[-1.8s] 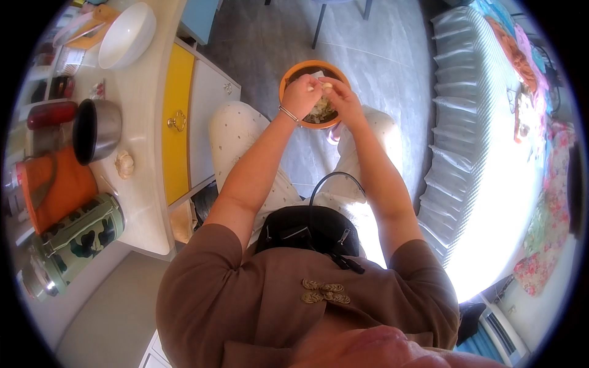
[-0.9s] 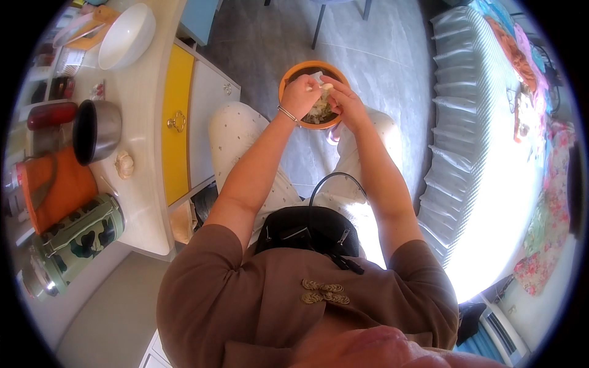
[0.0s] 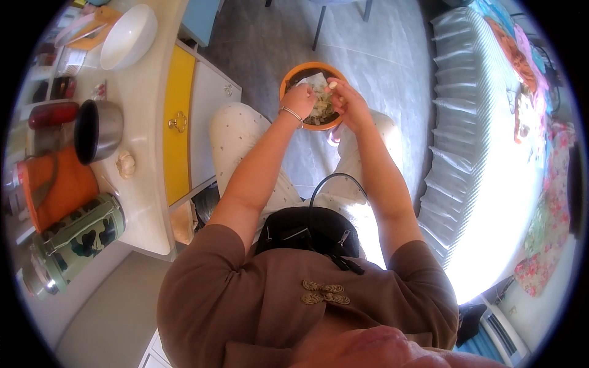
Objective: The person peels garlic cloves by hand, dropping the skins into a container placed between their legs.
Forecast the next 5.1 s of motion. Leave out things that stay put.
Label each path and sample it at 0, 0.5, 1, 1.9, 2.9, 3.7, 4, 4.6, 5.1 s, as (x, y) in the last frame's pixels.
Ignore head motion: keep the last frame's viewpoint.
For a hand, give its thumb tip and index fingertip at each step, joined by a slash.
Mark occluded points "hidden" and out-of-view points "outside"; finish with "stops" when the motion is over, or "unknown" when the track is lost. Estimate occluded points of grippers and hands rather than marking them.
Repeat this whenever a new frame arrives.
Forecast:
left hand: (314, 94)/(309, 93) (321, 83)/(317, 83) (325, 88)/(321, 93) (323, 89)/(321, 92) (324, 89)/(319, 94) (324, 89)/(318, 91) (324, 90)/(318, 90) (323, 90)/(318, 88) (322, 88)/(319, 85)
right hand: (339, 85)/(330, 80) (336, 87)/(331, 81) (327, 91)/(326, 86) stops

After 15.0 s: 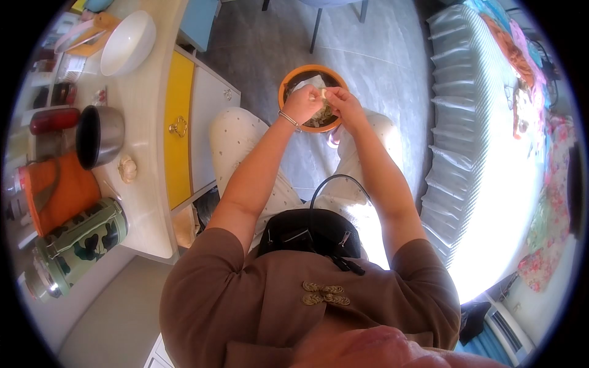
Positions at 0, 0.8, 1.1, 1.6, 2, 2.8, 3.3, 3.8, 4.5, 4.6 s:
pale garlic clove: (323, 94) (327, 93) (328, 92) (331, 102) (329, 103) (336, 107) (335, 108) (333, 109) (337, 103) (340, 101)
pale garlic clove: (312, 98) (308, 94) (307, 95) (307, 103) (312, 100) (324, 94) (324, 93) (322, 91) (330, 87) (334, 84)
left hand: (322, 98)/(316, 95) (318, 94)/(315, 95) (313, 96)/(310, 99) (312, 85)/(318, 100) (311, 82)/(325, 98) (317, 91)/(319, 92) (321, 95)/(320, 97) (321, 97)/(315, 97) (316, 95)/(315, 97) (315, 94)/(314, 96)
right hand: (327, 93)/(324, 93) (332, 90)/(324, 88) (334, 88)/(323, 88) (334, 88)/(324, 90) (314, 103)/(312, 96) (331, 90)/(326, 92) (328, 92)/(324, 94) (327, 92)/(321, 94) (335, 87)/(325, 87) (339, 84)/(328, 84)

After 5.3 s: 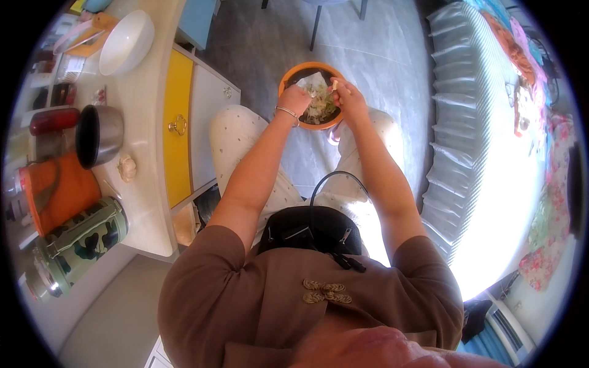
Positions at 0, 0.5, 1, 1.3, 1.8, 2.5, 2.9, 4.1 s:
pale garlic clove: (335, 85) (330, 88) (321, 93) (320, 92) (321, 92) (334, 85) (332, 86) (324, 93)
left hand: (307, 96)/(304, 99) (310, 93)/(308, 95) (319, 91)/(318, 94) (317, 90)/(315, 92) (315, 91)/(313, 93) (314, 90)/(311, 93) (309, 97)/(308, 100) (321, 93)/(320, 99)
right hand: (339, 83)/(332, 80) (334, 85)/(327, 83) (326, 90)/(320, 88) (324, 90)/(318, 88) (324, 90)/(317, 88) (340, 82)/(332, 79) (338, 83)/(328, 80) (327, 90)/(322, 91)

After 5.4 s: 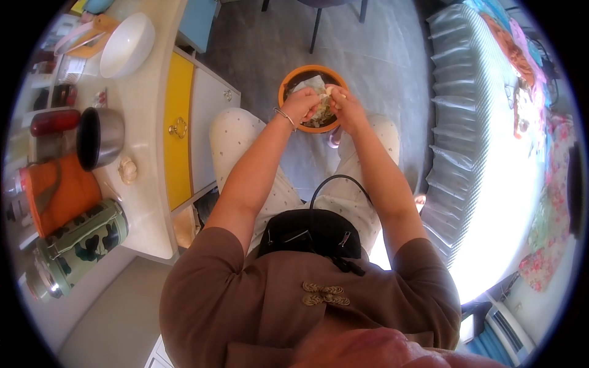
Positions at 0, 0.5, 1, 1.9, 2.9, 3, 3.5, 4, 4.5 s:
right hand: (334, 88)/(326, 87) (329, 92)/(326, 89) (327, 94)/(322, 92) (331, 91)/(321, 90) (332, 91)/(329, 84) (331, 92)/(328, 85) (325, 93)/(323, 90) (326, 95)/(325, 90) (325, 101)/(322, 97)

